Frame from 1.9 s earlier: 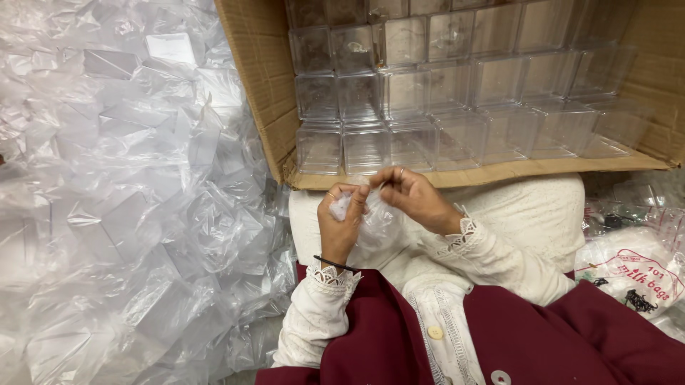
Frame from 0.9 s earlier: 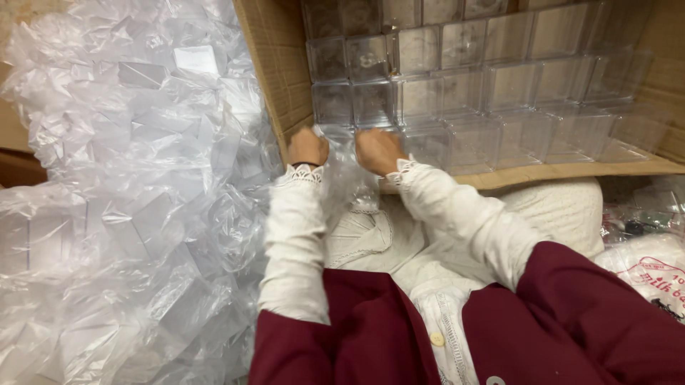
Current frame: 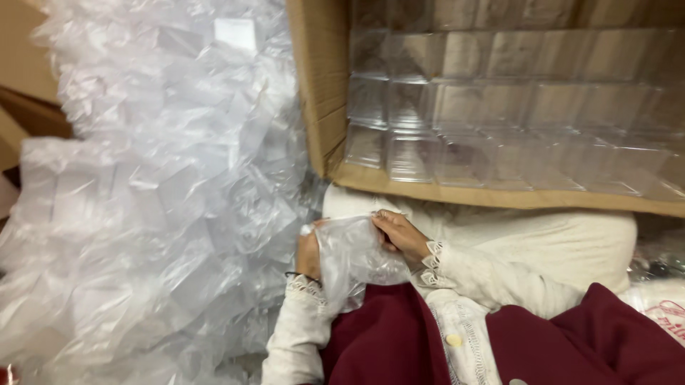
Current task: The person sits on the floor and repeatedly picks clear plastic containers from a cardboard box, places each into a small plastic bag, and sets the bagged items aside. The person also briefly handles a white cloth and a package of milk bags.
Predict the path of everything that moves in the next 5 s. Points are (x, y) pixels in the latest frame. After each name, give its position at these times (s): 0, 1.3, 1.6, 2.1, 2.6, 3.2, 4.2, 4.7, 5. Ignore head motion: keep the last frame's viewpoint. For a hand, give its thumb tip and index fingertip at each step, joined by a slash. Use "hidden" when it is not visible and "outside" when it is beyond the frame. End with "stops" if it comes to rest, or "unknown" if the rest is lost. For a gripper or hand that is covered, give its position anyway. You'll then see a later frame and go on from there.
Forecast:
thin clear plastic bag: hidden (348, 229) (387, 230) (410, 243) (406, 202) (364, 250) hidden hidden hidden
clear plastic container: (411, 158) (411, 158) (411, 158) (411, 158) (410, 166) (368, 256) hidden hidden hidden
bunch of clear plastic bags: (306, 230) (304, 214) (348, 217) (382, 222) (373, 147) (317, 231) (340, 79) outside outside
left hand: (332, 222)/(339, 225) (305, 188)/(312, 163) (373, 200)/(373, 202) (405, 208)/(401, 231) (387, 136)/(385, 133) (335, 223)/(341, 219) unknown
right hand: (375, 218)/(376, 228) (349, 209)/(340, 184) (407, 210)/(403, 202) (433, 203)/(430, 210) (436, 155)/(438, 151) (380, 217)/(381, 223) (460, 217)/(458, 211) (654, 13)/outside outside

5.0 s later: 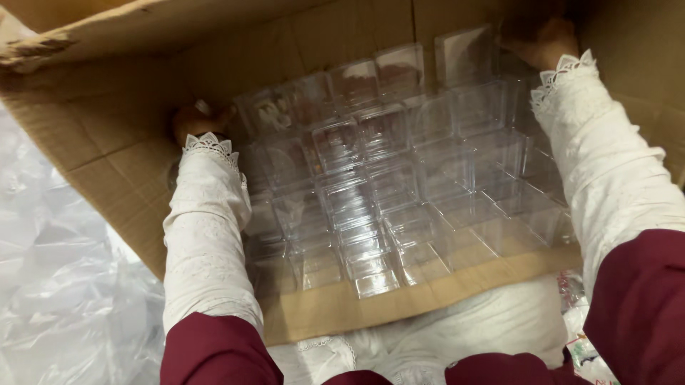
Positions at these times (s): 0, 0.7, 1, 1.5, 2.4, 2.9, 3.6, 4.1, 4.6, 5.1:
bunch of clear plastic bags: (203, 108) (214, 115) (217, 113) (211, 117) (199, 122) (186, 114) (207, 337) (250, 326) (271, 347) outside
row of clear plastic containers: (359, 83) (366, 87) (364, 87) (361, 89) (360, 94) (369, 83) (419, 279) (431, 279) (434, 287) hidden
left hand: (246, 107)/(219, 107) (260, 119)/(231, 114) (258, 121)/(228, 113) (259, 114)/(220, 111) (244, 115)/(205, 120) (235, 104)/(197, 102) (260, 331)/(218, 315) (291, 322)/(242, 321) (298, 333)/(266, 320) outside
right hand: (489, 40)/(519, 12) (476, 60)/(500, 45) (473, 63)/(525, 12) (470, 63)/(492, 63) (477, 65)/(500, 51) (504, 47)/(514, 39) (582, 266)/(641, 207) (573, 279)/(627, 219) (450, 378)/(429, 323) (451, 299)/(442, 296)

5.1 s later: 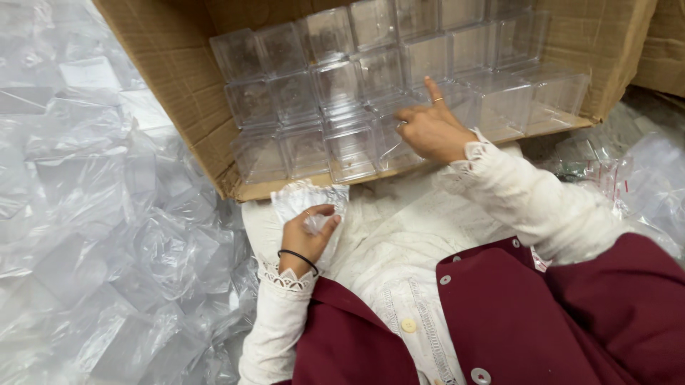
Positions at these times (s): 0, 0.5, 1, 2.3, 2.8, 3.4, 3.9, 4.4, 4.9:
bunch of clear plastic bags: (312, 212) (348, 237) (331, 254) (321, 253) (302, 261) (317, 234) (318, 237) (347, 211) (411, 137)
clear plastic container: (398, 137) (368, 223) (353, 244) (334, 239) (294, 167) (324, 171) stops
clear plastic container: hidden hidden hidden hidden hidden hidden hidden (442, 134) (534, 194)
left hand: (337, 219)/(331, 208) (359, 241)/(335, 176) (340, 262)/(327, 198) (361, 265)/(316, 202) (285, 245)/(288, 243) (315, 212)/(314, 210) (318, 218)/(319, 216) (385, 212)/(385, 204) (428, 139)/(405, 134)
right hand: (413, 133)/(406, 134) (388, 208)/(377, 192) (375, 248)/(371, 196) (362, 275)/(347, 203) (296, 190)/(269, 155) (352, 172)/(351, 133) (429, 164)/(422, 121) (448, 143)/(455, 132) (510, 199)/(518, 166)

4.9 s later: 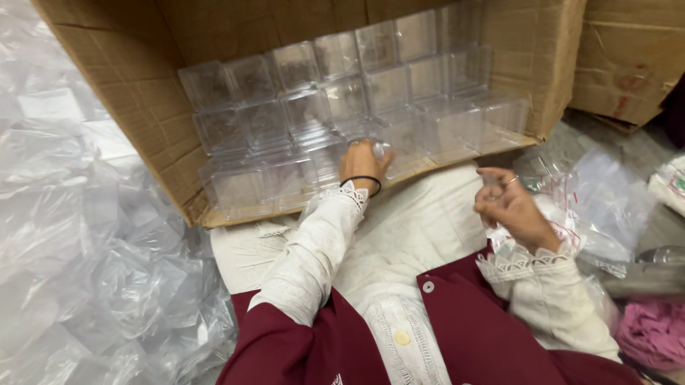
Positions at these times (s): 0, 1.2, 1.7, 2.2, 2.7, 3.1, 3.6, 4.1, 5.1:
bunch of clear plastic bags: (377, 151) (313, 255) (318, 275) (314, 272) (297, 253) (265, 250) (289, 250) (287, 247) (273, 250)
clear plastic container: (495, 198) (333, 241) (320, 255) (310, 262) (347, 176) (331, 184) stops
left hand: (393, 152)/(372, 148) (351, 266)/(323, 206) (320, 245)/(318, 205) (346, 262)/(307, 215) (254, 232)/(278, 218) (201, 241)/(228, 215) (222, 221)/(249, 202) (247, 218)/(270, 204) (285, 232)/(279, 233)
right hand: (474, 204)/(478, 173) (362, 272)/(360, 213) (358, 293)/(338, 223) (347, 283)/(335, 224) (354, 199)/(340, 160) (305, 258)/(301, 242) (288, 238)/(279, 241) (296, 205)/(296, 204) (309, 215)/(305, 215)

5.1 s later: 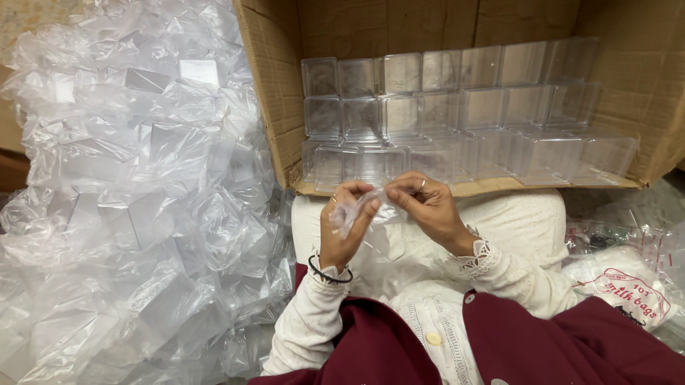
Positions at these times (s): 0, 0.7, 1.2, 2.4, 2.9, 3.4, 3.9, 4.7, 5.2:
bunch of clear plastic bags: (359, 217) (354, 222) (307, 257) (292, 227) (291, 233) (318, 243) (317, 279) (289, 288) (299, 289)
thin clear plastic bag: (385, 235) (386, 245) (349, 269) (332, 245) (192, 130) hidden hidden hidden hidden
heap of bagged containers: (150, 187) (150, 187) (150, 187) (150, 187) (150, 187) (128, 225) (159, 266) (150, 258) (136, 225)
left hand: (378, 200)/(368, 202) (377, 206)/(378, 217) (313, 246)/(324, 249) (312, 228)/(314, 222) (294, 238)/(297, 233) (317, 253)/(314, 256) (318, 314)/(315, 313) (294, 309)/(292, 316) (261, 267)/(265, 269)
right hand: (396, 194)/(391, 195) (401, 198)/(398, 204) (395, 241)/(386, 231) (359, 257)/(336, 218) (197, 124)/(199, 126) (217, 128)/(223, 120) (260, 179)/(304, 173) (255, 185)/(292, 181) (224, 191)/(239, 194)

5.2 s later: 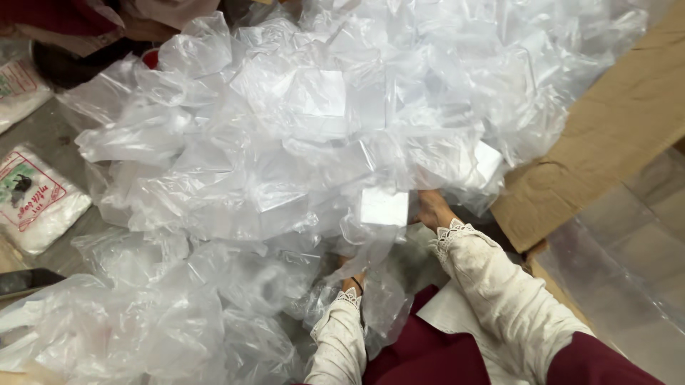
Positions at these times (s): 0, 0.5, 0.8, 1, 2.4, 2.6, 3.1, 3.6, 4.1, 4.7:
bunch of clear plastic bags: (380, 294) (376, 270) (382, 266) (380, 271) (383, 300) (382, 314) (371, 264) (422, 315) (497, 383) outside
heap of bagged containers: (321, 118) (307, 121) (306, 131) (300, 134) (293, 170) (297, 171) (300, 172) (451, 269) stops
left hand: (369, 244)/(368, 247) (353, 218)/(354, 219) (355, 242)/(356, 242) (355, 231)/(356, 231) (362, 300)/(355, 295) (380, 270)/(376, 264) (374, 248)/(372, 237) (427, 282)/(441, 259) (521, 363)/(514, 346) outside
right hand: (415, 166)/(411, 171) (390, 157)/(392, 157) (391, 185)/(399, 178) (390, 197)/(399, 187) (387, 261)/(398, 239) (410, 268)/(424, 240) (396, 246)/(414, 194) (468, 261)/(450, 244) outside/(570, 364) outside

